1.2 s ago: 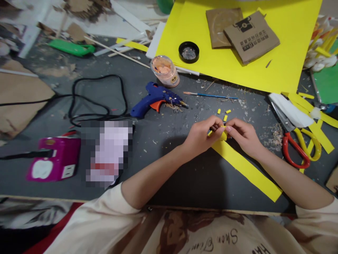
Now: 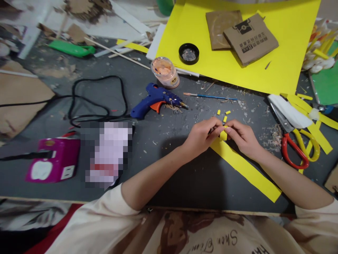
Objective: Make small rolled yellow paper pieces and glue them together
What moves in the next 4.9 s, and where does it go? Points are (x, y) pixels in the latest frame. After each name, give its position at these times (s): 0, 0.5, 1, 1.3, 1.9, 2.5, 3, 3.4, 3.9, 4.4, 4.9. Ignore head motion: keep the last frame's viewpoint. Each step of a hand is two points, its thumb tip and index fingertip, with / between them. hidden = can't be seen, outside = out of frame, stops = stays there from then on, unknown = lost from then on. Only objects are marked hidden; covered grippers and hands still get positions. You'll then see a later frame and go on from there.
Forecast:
short yellow paper strip: (223, 135) (230, 130) (234, 131) (231, 129) (233, 133) (230, 130) (229, 132) (229, 130) (229, 129) (228, 130) (226, 132)
left hand: (224, 127)/(220, 132) (229, 134)/(223, 138) (226, 135)/(230, 132) (224, 133)/(226, 130) (224, 134)/(228, 132) (227, 133)/(223, 133) (226, 135)/(224, 132) (226, 134)/(226, 130) (222, 129)/(221, 133) (223, 131)/(214, 137) (222, 131)/(217, 137)
right hand: (225, 128)/(224, 134) (227, 129)/(227, 134) (226, 131)/(226, 135) (225, 131)/(228, 134) (221, 133)/(229, 135) (223, 132)/(230, 138) (223, 134)/(234, 138) (223, 132)/(230, 136) (223, 132)/(229, 135) (222, 133)/(225, 136) (219, 138)/(225, 141)

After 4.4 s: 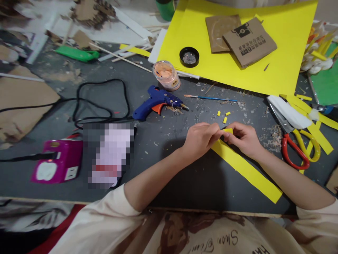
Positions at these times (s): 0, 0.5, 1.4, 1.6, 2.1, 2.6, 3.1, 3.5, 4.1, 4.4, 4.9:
short yellow paper strip: (228, 131) (226, 133) (223, 130) (223, 133) (221, 130) (221, 129) (221, 129) (224, 128) (224, 127) (226, 124) (227, 122)
blue hot glue gun: (161, 99) (161, 99) (161, 99) (161, 99) (161, 99) (161, 99) (161, 99) (161, 99) (160, 99) (168, 91) (187, 117)
left hand: (223, 131)/(214, 138) (222, 131)/(218, 138) (224, 136)/(221, 138) (225, 138)/(220, 142) (228, 133)/(216, 139) (231, 132)/(219, 138) (223, 132)/(218, 137) (211, 117)/(208, 122) (165, 112)/(153, 104) (177, 108)/(163, 104) (196, 126)/(185, 121)
right hand: (222, 134)/(225, 137) (219, 139)/(225, 141) (224, 131)/(227, 138) (224, 132)/(227, 141) (225, 138)/(222, 129) (224, 135)/(222, 133) (223, 135)/(222, 132) (224, 133)/(226, 127) (224, 132)/(226, 126) (226, 129)/(228, 123) (227, 127)/(229, 120)

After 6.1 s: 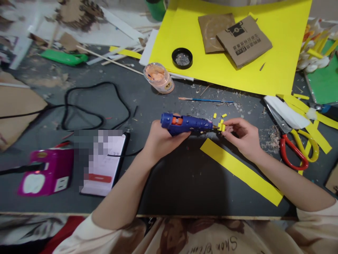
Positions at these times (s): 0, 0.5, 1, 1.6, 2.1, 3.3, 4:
blue hot glue gun: (184, 124) (181, 120) (160, 108) (152, 106) stops
left hand: (188, 129)/(182, 133) (186, 126)/(180, 124) (165, 118)/(154, 103) (150, 102)/(139, 85) (227, 133)/(216, 116) (218, 136)/(220, 111) (221, 135)/(212, 118)
right hand: (222, 133)/(223, 126) (221, 134)/(221, 128) (221, 134)/(222, 127) (222, 133)/(223, 126) (222, 132)/(222, 128) (221, 135)/(222, 133) (220, 133)/(222, 134)

